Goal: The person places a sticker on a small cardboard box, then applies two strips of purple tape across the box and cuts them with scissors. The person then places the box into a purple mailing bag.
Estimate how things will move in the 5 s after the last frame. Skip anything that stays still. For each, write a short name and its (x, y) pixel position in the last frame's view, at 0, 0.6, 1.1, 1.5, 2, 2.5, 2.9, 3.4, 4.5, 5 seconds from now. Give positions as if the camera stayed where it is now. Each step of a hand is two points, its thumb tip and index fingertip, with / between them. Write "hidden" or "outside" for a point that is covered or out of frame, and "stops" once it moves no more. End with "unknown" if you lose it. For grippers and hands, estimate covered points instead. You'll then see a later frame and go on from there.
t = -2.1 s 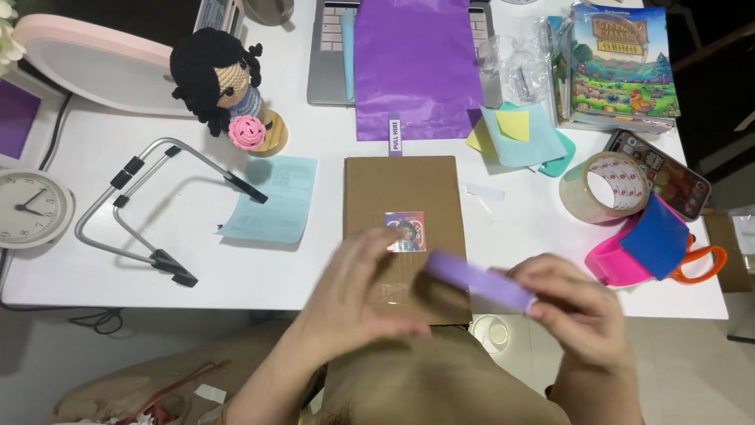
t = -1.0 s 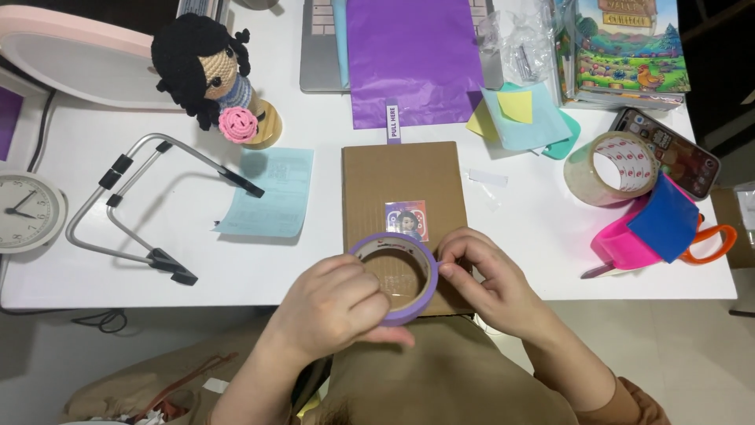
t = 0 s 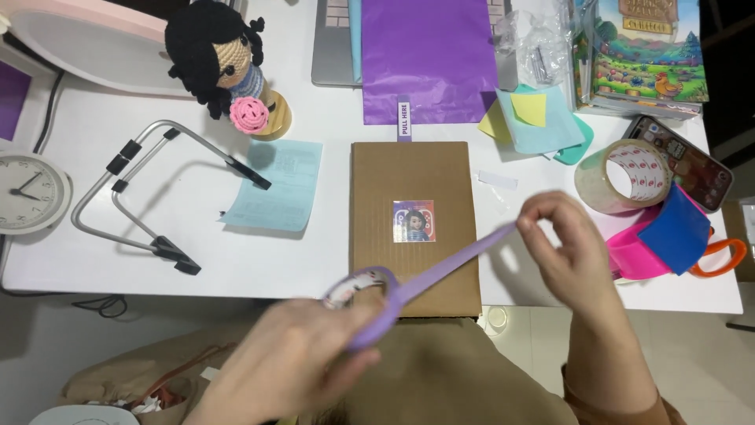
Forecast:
purple tape roll: (360, 307) (427, 301) (340, 325) (327, 314) (337, 305) (329, 299) (314, 301) (293, 298) stops
left hand: (369, 351)/(386, 298) (422, 329)/(422, 289) (359, 360)/(363, 296) (345, 320)/(343, 295) (351, 307)/(358, 284) (353, 322)/(344, 286) (310, 333)/(300, 307) (313, 303)/(284, 307) (318, 302)/(291, 299) (315, 303)/(284, 303)
right hand: (525, 218)/(527, 225) (415, 139)/(429, 144) (460, 160)/(472, 164) (487, 295)/(489, 301) (485, 296)/(486, 303) (485, 296)/(486, 303) (487, 292)/(488, 306) (492, 295)/(492, 303) (488, 300)/(486, 304) (487, 302)/(485, 307)

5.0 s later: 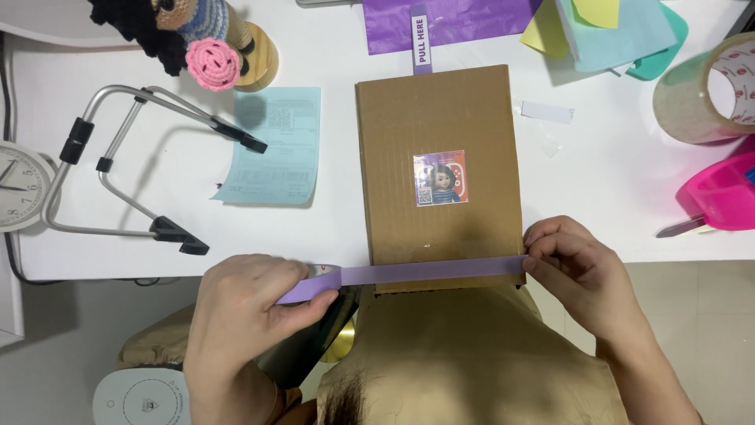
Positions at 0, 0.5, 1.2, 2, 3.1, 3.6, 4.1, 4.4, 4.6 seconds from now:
purple tape roll: (304, 283) (309, 286) (309, 287) (313, 286) (308, 287) (347, 294) (342, 304) (375, 310) (382, 307)
small cardboard box: (440, 178) (440, 178) (440, 178) (440, 178) (440, 178) (440, 178) (432, 147) (447, 140) (447, 141)
left hand: (330, 285)/(297, 289) (333, 285)/(293, 298) (332, 284)/(291, 299) (336, 283)/(292, 302) (335, 283)/(298, 291) (370, 301)/(329, 304) (365, 338)/(354, 293) (389, 351)/(369, 334) (385, 340)/(383, 325)
right hand: (529, 264)/(527, 271) (529, 263)/(527, 271) (527, 264)/(528, 272) (530, 262)/(528, 272) (501, 303)/(527, 265) (525, 263)/(515, 244) (427, 286)/(434, 256) (456, 272)/(462, 260) (451, 271)/(454, 261)

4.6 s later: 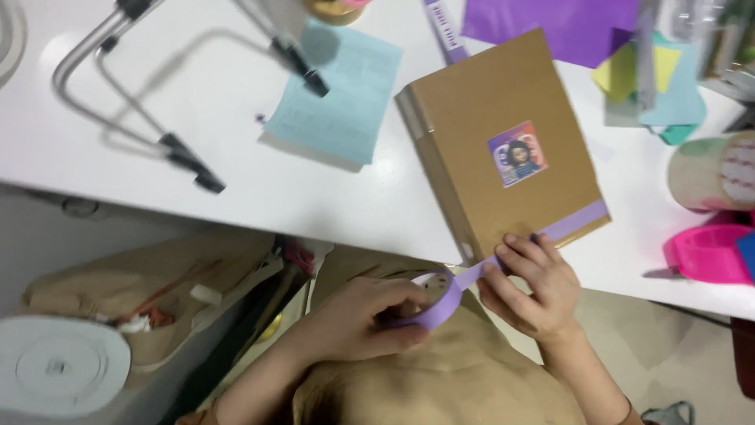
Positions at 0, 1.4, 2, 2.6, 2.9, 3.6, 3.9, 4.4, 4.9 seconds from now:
purple tape roll: (422, 300) (469, 289) (473, 294) (470, 297) (468, 293) (461, 293) stops
orange-handled scissors: (661, 274) (721, 266) (714, 272) (626, 350) (530, 352) (539, 361) (549, 359) (548, 350) (547, 348)
left hand: (423, 334)/(421, 318) (492, 295)/(490, 273) (499, 289)/(490, 278) (494, 292)/(488, 280) (492, 292)/(491, 284) (484, 292)/(485, 284) (483, 294)/(483, 285) (475, 289)/(474, 291) (475, 292)/(471, 295)
right hand: (478, 277)/(489, 267) outside (740, 300)/(750, 249) (629, 381)/(629, 370) (553, 394)/(524, 350) (555, 414)/(541, 364) (564, 414)/(546, 365) (566, 404)/(540, 358) (568, 399)/(541, 355)

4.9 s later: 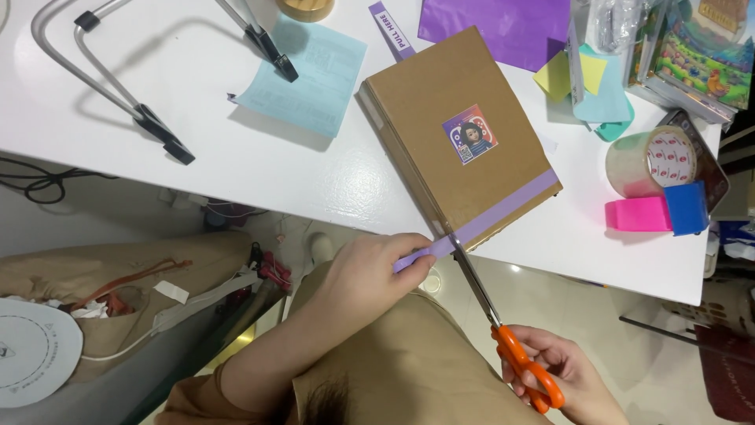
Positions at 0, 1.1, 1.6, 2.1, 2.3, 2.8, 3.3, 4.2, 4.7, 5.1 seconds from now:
purple tape roll: (409, 261) (425, 210) (440, 191) (440, 194) (439, 195) (428, 215) (419, 222) (309, 189) (328, 188) (376, 252)
small cardboard box: (462, 137) (462, 137) (464, 139) (455, 137) (456, 136) (461, 140) (461, 139) (422, 136) (432, 136) (451, 166)
orange-handled scissors: (500, 328) (584, 293) (687, 319) (677, 307) (688, 302) (656, 274) (663, 251) (669, 254) stops
left hand: (424, 260)/(422, 265) (436, 232)/(359, 150) (460, 239)/(465, 163) (436, 232)/(485, 184) (424, 229)/(480, 185) (439, 246)/(478, 234) (466, 250)/(474, 230) (338, 198)/(316, 152) (357, 206)/(334, 145) (392, 277)/(365, 196)
right hand: (517, 371)/(496, 336) (581, 336)/(592, 299) (667, 352)/(697, 332) (681, 337)/(708, 323) (693, 330)/(700, 319) (655, 282)/(649, 297) (668, 267)/(640, 270) (668, 250)/(661, 257) (457, 287)/(487, 235) (511, 284)/(521, 248)

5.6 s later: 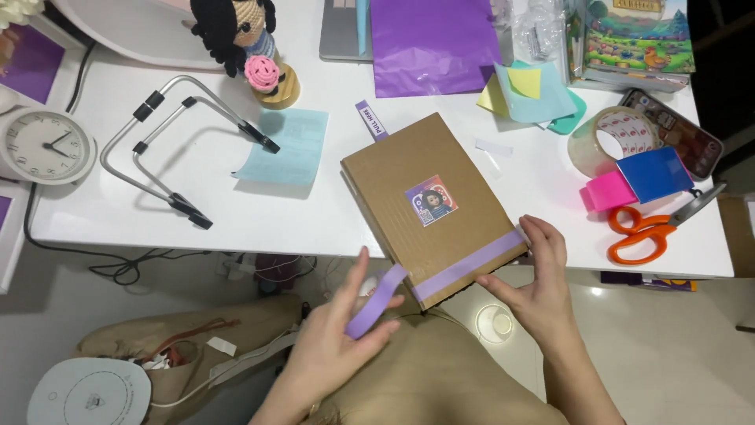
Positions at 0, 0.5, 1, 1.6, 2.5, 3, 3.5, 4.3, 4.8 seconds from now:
purple tape roll: (374, 303) (363, 313) (382, 298) (375, 278) (300, 237) (284, 253) (295, 264) (290, 265) (289, 265)
left hand: (396, 328)/(363, 244) (372, 360)/(372, 279) (411, 335)/(411, 292) (382, 307)/(381, 271) (320, 231)/(322, 225) (325, 203)/(325, 229) (339, 215)/(333, 224) (334, 219)/(328, 228) (333, 219)/(328, 229)
right hand: (479, 277)/(519, 219) (517, 238)/(533, 201) (439, 294)/(439, 289) (456, 228)/(457, 234) (443, 89)/(444, 93) (426, 103)/(427, 106) (429, 106)/(427, 109) (421, 113)/(419, 115) (421, 117)/(420, 119)

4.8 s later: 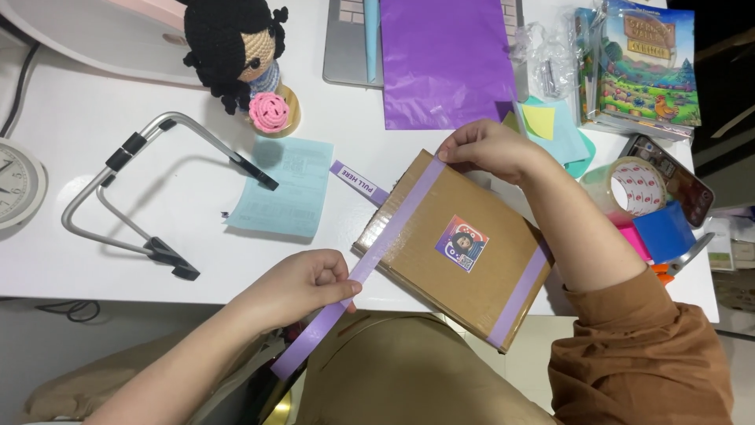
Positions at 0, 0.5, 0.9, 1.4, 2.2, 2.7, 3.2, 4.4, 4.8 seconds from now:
purple tape roll: (307, 344) (323, 356) (325, 355) (327, 346) (328, 349) (324, 345) (329, 351) (321, 350) (323, 348)
orange-handled scissors: (672, 268) (672, 268) (672, 268) (672, 268) (672, 268) (672, 268) (672, 268) (666, 303) hidden
left hand: (355, 287)/(347, 296) (356, 297)/(349, 301) (361, 299)/(353, 301) (361, 298)/(351, 300) (361, 298)/(346, 304) (367, 275)/(352, 303) (367, 288)/(356, 307) stops
right hand: (439, 159)/(436, 160) (438, 163)/(436, 165) (437, 163)/(435, 166) (440, 161)/(439, 163) (438, 168)/(437, 166) (377, 262)/(392, 255) (408, 280)/(428, 258) (651, 324)/(655, 346) unknown

